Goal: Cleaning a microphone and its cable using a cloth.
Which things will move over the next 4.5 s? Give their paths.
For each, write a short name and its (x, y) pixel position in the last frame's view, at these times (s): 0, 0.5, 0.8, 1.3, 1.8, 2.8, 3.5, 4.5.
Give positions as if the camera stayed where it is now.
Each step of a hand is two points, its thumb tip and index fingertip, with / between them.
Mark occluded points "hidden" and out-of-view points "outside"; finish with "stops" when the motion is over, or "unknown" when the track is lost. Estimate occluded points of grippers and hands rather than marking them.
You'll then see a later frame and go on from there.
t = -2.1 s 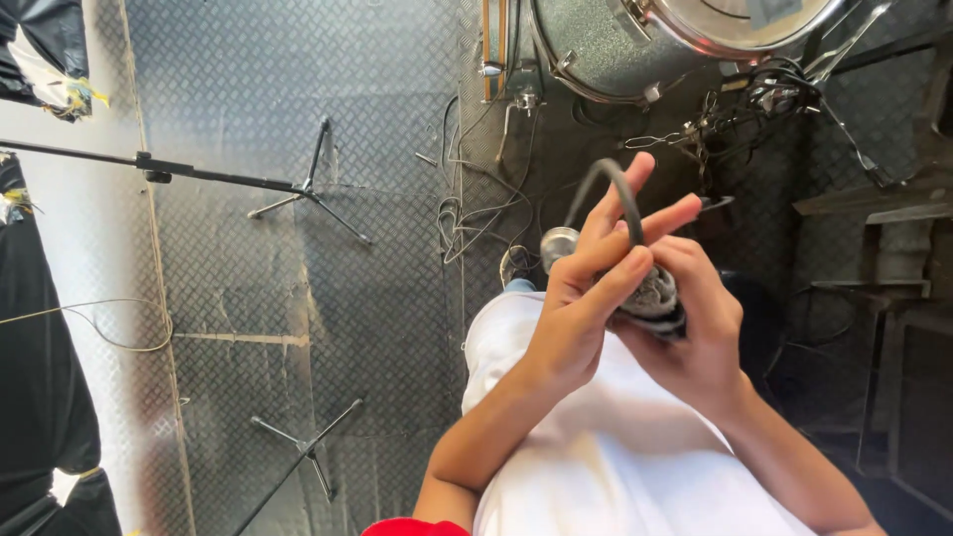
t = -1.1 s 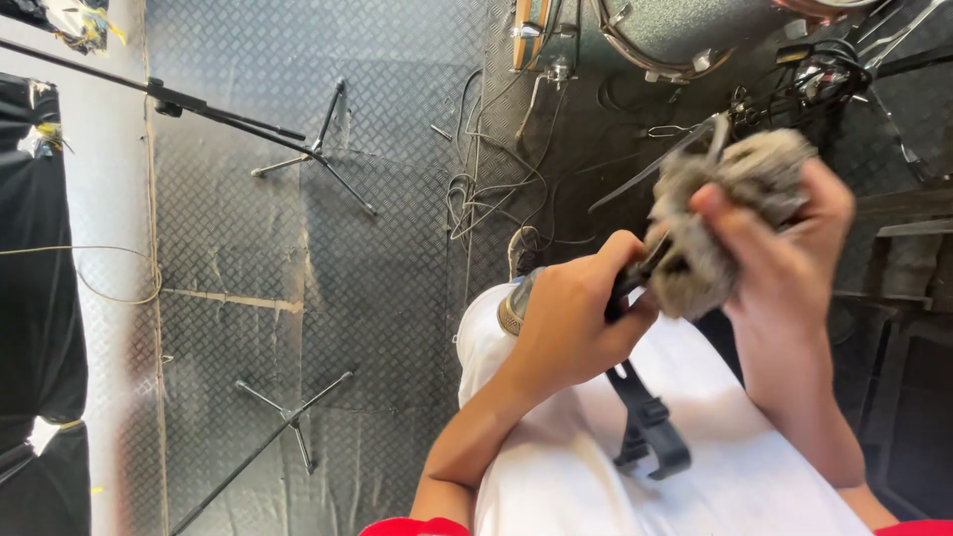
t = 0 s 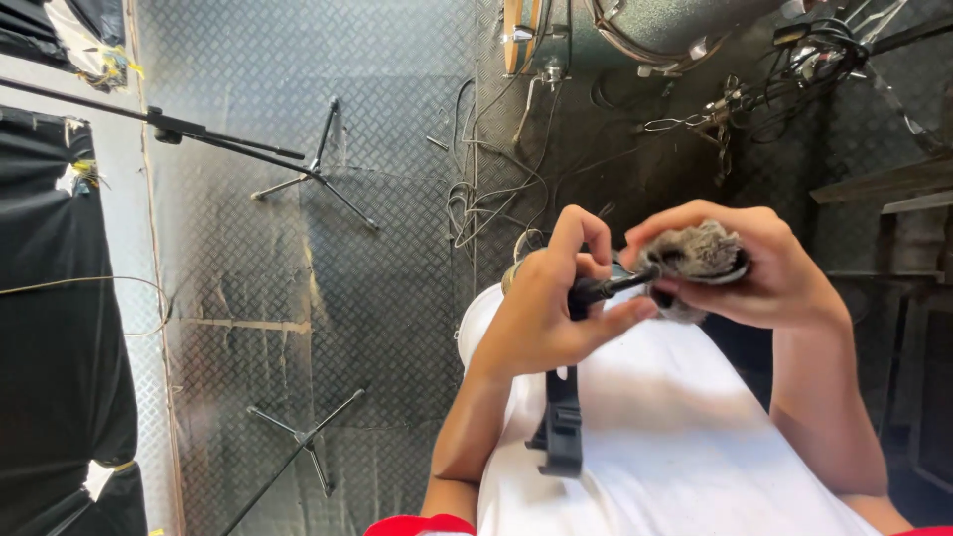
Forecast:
grey cleaning cloth: (694, 259) (629, 305) (661, 284) (724, 292) (867, 287) (916, 229) (854, 143) (819, 168)
microphone with black clamp: (536, 280) (566, 405) (544, 249) (642, 221) (871, 193) (886, 99) (754, 18) outside
black microphone cable: (628, 280) (609, 283) (597, 284) (745, 257) (901, 229) hidden (801, 149) (812, 127)
left hand: (646, 313)/(603, 261) (627, 321)/(619, 237) (622, 329)/(610, 241) (704, 322)/(721, 230) outside/(932, 207) outside/(889, 188) (862, 59)/(806, 124) (896, 16)/(798, 119)
right hand: (665, 291)/(651, 235) (611, 300)/(609, 256) (616, 288)/(637, 246) (710, 325)/(739, 239) (836, 289)/(889, 277) (878, 230)/(903, 207) (797, 166)/(829, 120) (794, 175)/(786, 160)

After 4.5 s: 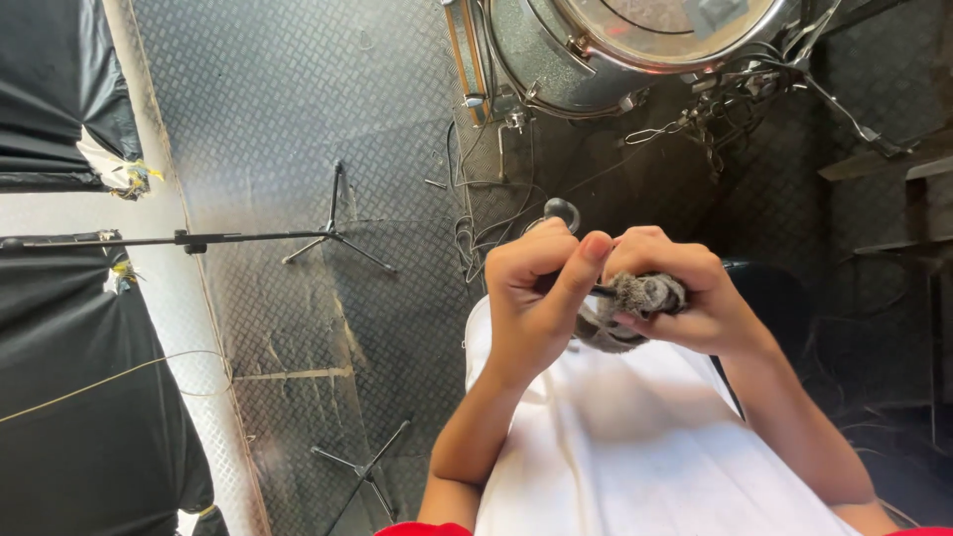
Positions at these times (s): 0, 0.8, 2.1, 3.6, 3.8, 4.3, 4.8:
grey cleaning cloth: (637, 304) (734, 389) (459, 459) (456, 325) (463, 343) (457, 392) (455, 382)
microphone with black clamp: (560, 216) (585, 393) hidden (367, 402) (446, 358) (351, 319) (289, 275)
black microphone cable: (602, 292) (646, 359) hidden (398, 302) (433, 317) (391, 449) (392, 362)
left hand: (605, 239)/(568, 306) (604, 348)/(595, 371) (366, 459)/(372, 470) (391, 330)/(395, 324) (442, 314)/(445, 323) (381, 330)/(415, 351) (370, 406)/(351, 371)
right hand: (614, 315)/(615, 294) (700, 415)/(703, 386) (425, 468)/(416, 444) (426, 325)/(435, 301) (438, 343)/(442, 323) (425, 404)/(427, 372) (427, 396)/(436, 360)

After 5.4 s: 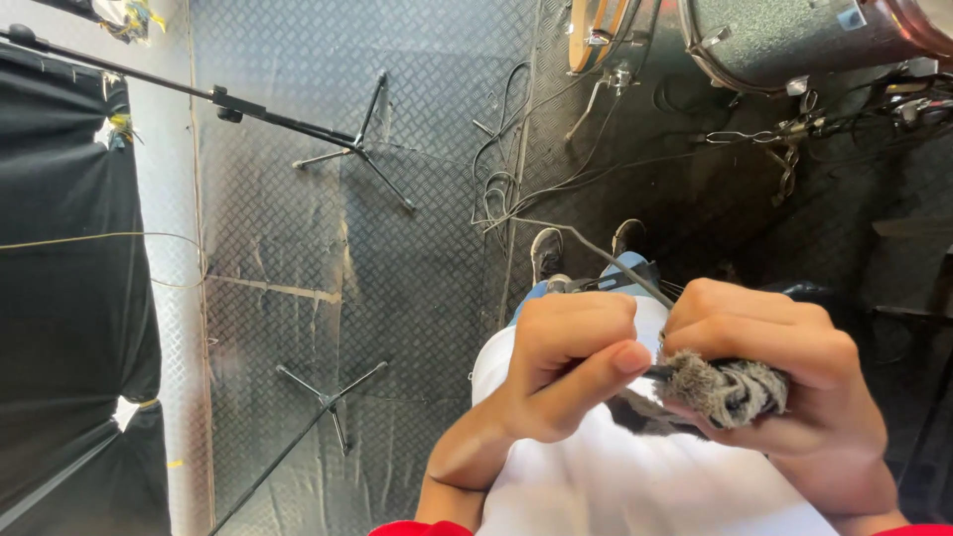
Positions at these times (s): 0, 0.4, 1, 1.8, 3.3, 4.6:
grey cleaning cloth: (718, 392) (783, 409) (717, 402) (718, 378) (669, 342) (904, 298)
microphone with black clamp: (566, 284) (531, 242) (609, 250) (599, 278) hidden hidden
black microphone cable: (658, 372) (692, 382) (673, 385) (652, 351) (625, 262) (832, 301)
left hand: (640, 353)/(600, 383) (662, 362)/(632, 372) (689, 353)/(616, 385) (646, 302)/(584, 367) (593, 372)/(688, 268) (852, 267)/(798, 336)
right hand: (669, 418)/(675, 380) (726, 432)/(728, 398) (703, 424)/(698, 398) (681, 385)/(692, 383) (636, 335)/(684, 296) (833, 338)/(861, 341)

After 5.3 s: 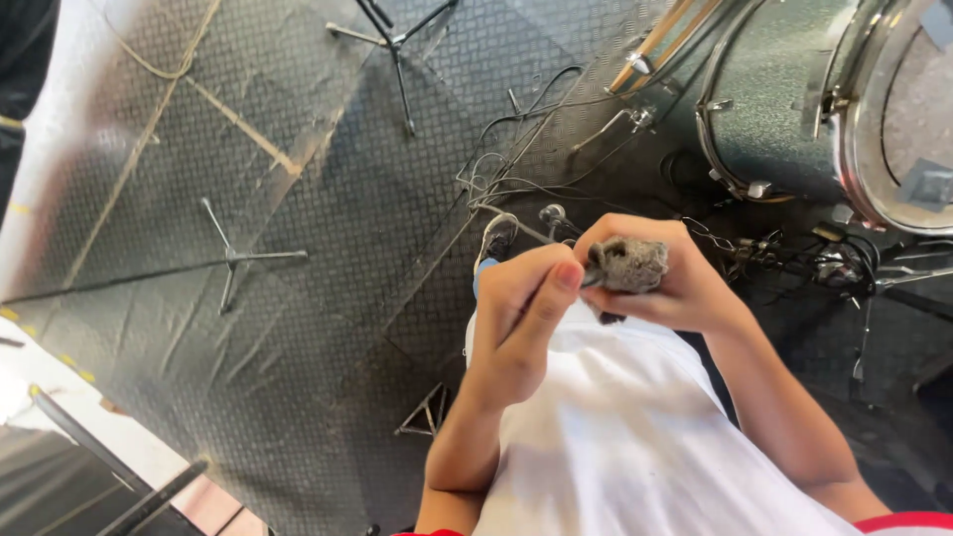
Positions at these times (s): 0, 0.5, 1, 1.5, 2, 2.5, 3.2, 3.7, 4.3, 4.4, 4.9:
grey cleaning cloth: (627, 266) (578, 278) (273, 248) (258, 277) (402, 180) (335, 102) (280, 66) (270, 65) (314, 86) (313, 87) (295, 84)
microphone with black clamp: (554, 219) (486, 238) (440, 244) (386, 215) (434, 156) (474, 121) (376, 90) (411, 136) (446, 112) (444, 107) (396, 100)
black microphone cable: (587, 278) (465, 237) (242, 232) (221, 183) (350, 128) (338, 18) (287, 4) (311, 19) (302, 52) (311, 58) (319, 42)
left hand: (572, 261)/(555, 319) (502, 279)/(499, 304) (259, 297)/(264, 318) (223, 227)/(217, 250) (305, 99)/(297, 133) (307, 13)/(294, 40) (261, 7)/(238, 12) (284, 32)/(270, 48) (286, 20)/(257, 27) (297, 29)/(284, 48) (289, 47)/(273, 56)
right hand: (584, 291)/(593, 287) (525, 308)/(533, 241) (268, 260)/(294, 178) (248, 269)/(226, 224) (364, 165)/(379, 168) (319, 89)/(326, 76) (267, 54)/(278, 38) (268, 53)/(281, 36) (306, 63)/(319, 76) (306, 70)/(313, 73) (291, 69)/(301, 64)

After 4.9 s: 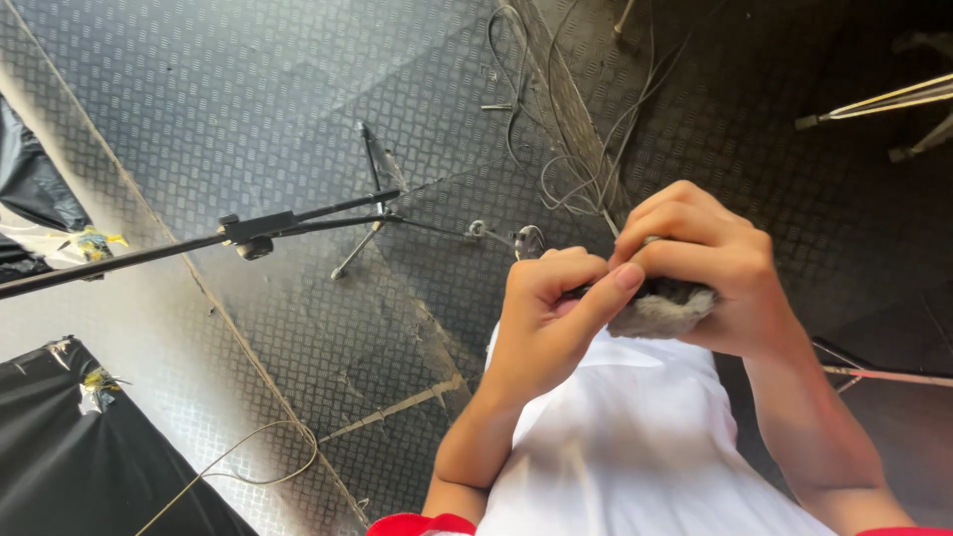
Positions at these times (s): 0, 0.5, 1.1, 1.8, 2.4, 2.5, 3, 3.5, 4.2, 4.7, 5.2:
grey cleaning cloth: (660, 310) (719, 329) (768, 300) (761, 270) (687, 237) (679, 229) (639, 219) (611, 208) (602, 216) (609, 198) (588, 211)
microphone with black clamp: (479, 229) (598, 204) (712, 179) (578, 205) stops
black microphone cable: (610, 226) (712, 328) (750, 307) (756, 182) (657, 202) (666, 194) (640, 187) (616, 174) (608, 178) (611, 149) (577, 196)
left hand: (634, 281)/(611, 323) (688, 327)/(629, 375) (696, 322)/(679, 359) (762, 255)/(736, 232) (615, 204)/(607, 220) (635, 207)/(623, 213) (615, 201)/(600, 215) (613, 200)/(596, 213) (607, 207)/(594, 216) (617, 191)/(600, 193) (585, 207)/(570, 187)
right hand: (607, 306)/(623, 281) (660, 313)/(685, 315) (719, 287)/(741, 275) (724, 259)/(740, 249) (662, 236)/(673, 220) (658, 228)/(671, 212) (633, 219)/(637, 203) (606, 204)/(610, 190) (598, 210)/(602, 201) (600, 194)/(604, 190) (575, 204)/(581, 199)

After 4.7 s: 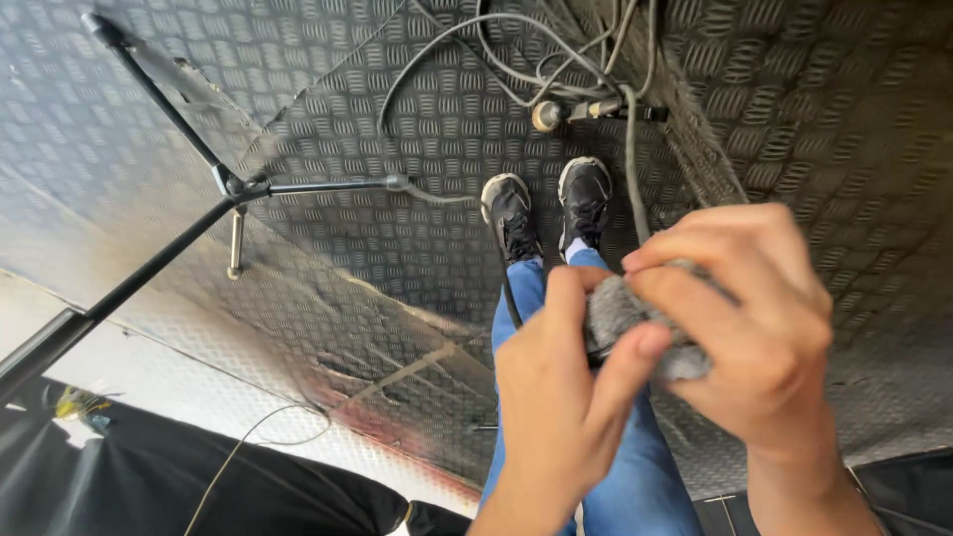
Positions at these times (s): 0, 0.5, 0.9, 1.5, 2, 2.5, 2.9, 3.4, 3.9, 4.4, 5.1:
grey cleaning cloth: (637, 325) (578, 290) (624, 229) (665, 198) (920, 358) hidden hidden hidden hidden hidden hidden
black microphone cable: (637, 208) (527, 338) (588, 256) (682, 187) (736, 125) hidden hidden hidden hidden hidden hidden
left hand: (668, 348)/(606, 283) (562, 332)/(511, 256) (546, 274)/(555, 253) (659, 231)/(643, 240) (735, 311)/(696, 210) unknown
right hand: (608, 306)/(619, 283) (541, 263)/(556, 249) (602, 196)/(622, 194) (650, 195)/(659, 171) (892, 370)/(855, 274) unknown

